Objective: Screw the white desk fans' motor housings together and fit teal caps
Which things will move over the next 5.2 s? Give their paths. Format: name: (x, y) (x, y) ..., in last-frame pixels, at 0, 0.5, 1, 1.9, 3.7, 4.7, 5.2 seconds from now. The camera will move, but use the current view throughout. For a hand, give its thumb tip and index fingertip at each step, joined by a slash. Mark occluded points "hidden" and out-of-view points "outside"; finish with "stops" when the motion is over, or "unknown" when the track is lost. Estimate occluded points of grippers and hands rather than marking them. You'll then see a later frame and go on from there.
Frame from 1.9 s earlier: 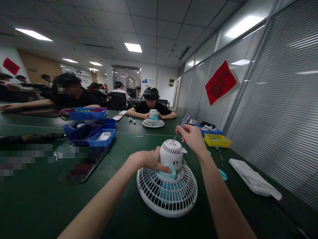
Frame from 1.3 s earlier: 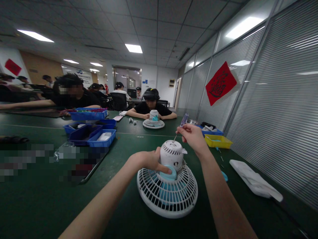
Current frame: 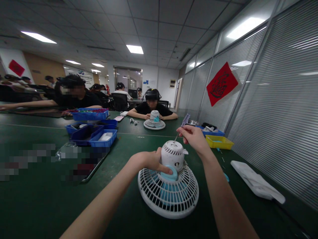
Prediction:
purple-handled screwdriver: (182, 126) (184, 128) (183, 128) (182, 128) (187, 127) (197, 121) (181, 135)
teal oval cap: (169, 173) (169, 173) (169, 172) (169, 173) (168, 173) (165, 154) (170, 142)
left hand: (174, 175)/(164, 151) (174, 175)/(163, 149) (173, 175)/(164, 149) (173, 175)/(164, 148) (173, 175)/(165, 150) (165, 151)/(158, 155) (168, 134)/(161, 144)
right hand: (178, 128)/(177, 132) (177, 128)/(180, 132) (176, 129)/(181, 133) (176, 129)/(179, 134) (184, 126)/(183, 131) (190, 122)/(188, 123) (173, 139)/(172, 137)

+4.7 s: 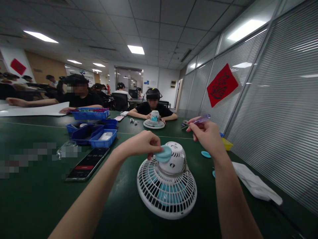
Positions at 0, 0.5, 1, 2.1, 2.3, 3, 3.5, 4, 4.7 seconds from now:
purple-handled screwdriver: (196, 122) (180, 135) (184, 136) (182, 139) (181, 139) (182, 139) (184, 137) (190, 135) (192, 130)
teal oval cap: (163, 154) (169, 142) (173, 141) (173, 145) (172, 145) (172, 144) (174, 145) (174, 146) (171, 147)
left hand: (164, 151)/(157, 155) (167, 134)/(160, 144) (165, 135)/(165, 143) (168, 145)/(167, 147) (167, 143)/(165, 148) (168, 144)/(165, 146) (170, 143)/(169, 143) (171, 143)/(173, 144) (167, 140)/(166, 143)
right hand: (189, 123)/(187, 124) (172, 139)/(171, 138) (177, 140)/(177, 139) (174, 144)/(176, 144) (174, 143)/(176, 143) (174, 143)/(176, 143) (175, 136)/(177, 143) (180, 132)/(183, 141) (180, 124)/(183, 135)

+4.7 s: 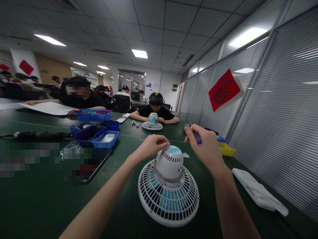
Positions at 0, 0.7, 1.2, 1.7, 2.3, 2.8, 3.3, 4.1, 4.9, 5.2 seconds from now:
white desk fan with teal blades: (169, 187) (168, 173) (162, 122) stops
white desk fan with greyish grille: (153, 123) (153, 123) (153, 123) (153, 123) (153, 123) (150, 140) (152, 149) (158, 169) (159, 197) (160, 199)
purple-handled screwdriver: (195, 135) (173, 200) (178, 166) (178, 166) (178, 167) (178, 166) (179, 166) (181, 160) (182, 160) (177, 158)
teal oval cap: (173, 151) (172, 145) (174, 122) (174, 122) hidden hidden hidden hidden hidden hidden
left hand: (169, 144)/(169, 146) (151, 134)/(152, 139) (149, 154)/(148, 154) (148, 157)/(146, 155) (147, 154)/(145, 150) (135, 144)/(137, 144) (133, 146)/(137, 144) (142, 148)/(141, 154) (156, 154)/(155, 159) (166, 153)/(158, 158)
right hand: (183, 128)/(186, 140) (163, 196)/(165, 190) (177, 168)/(175, 168) (177, 168)/(174, 167) (177, 168)/(174, 168) (177, 169)/(174, 167) (177, 166)/(176, 168) (177, 157)/(179, 164) (175, 154)/(178, 165) (172, 155)/(170, 162)

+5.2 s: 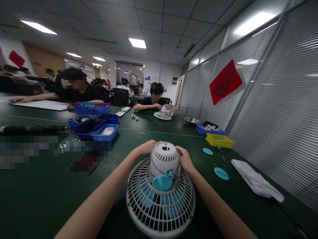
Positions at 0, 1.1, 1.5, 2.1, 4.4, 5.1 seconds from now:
white desk fan with greyish grille: (161, 189) (162, 188) (161, 188) (161, 188) (171, 179) (172, 180)
purple-handled screwdriver: (178, 151) (188, 154) (181, 152) (181, 154) (190, 153) (199, 131)
left hand: (167, 145)/(159, 151) (168, 147)/(166, 146) (163, 142)/(162, 144) (153, 145)/(147, 146) (160, 152)/(162, 150) (158, 131)/(163, 130)
right hand: (173, 147)/(171, 154) (181, 152)/(183, 156) (176, 151)/(174, 149) (175, 152)/(173, 155) (185, 150)/(186, 157) (191, 127)/(186, 126)

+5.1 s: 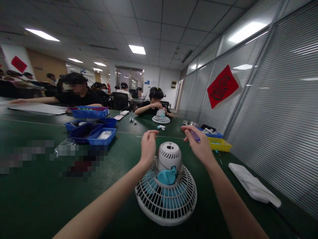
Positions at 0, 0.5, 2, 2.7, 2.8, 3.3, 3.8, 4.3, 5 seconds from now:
purple-handled screwdriver: (193, 134) (186, 132) (182, 130) (175, 129) (175, 129) (177, 127) (178, 126) (178, 126) (175, 127)
left hand: (153, 134)/(159, 133) (158, 145)/(165, 144) stops
right hand: (185, 130)/(181, 129) (174, 130)/(172, 132) (175, 130)/(174, 138) (170, 132)/(169, 138) (170, 132)/(170, 136) (174, 128)/(175, 134) (173, 131)/(172, 132) (172, 130)/(174, 132) (170, 130)/(173, 132)

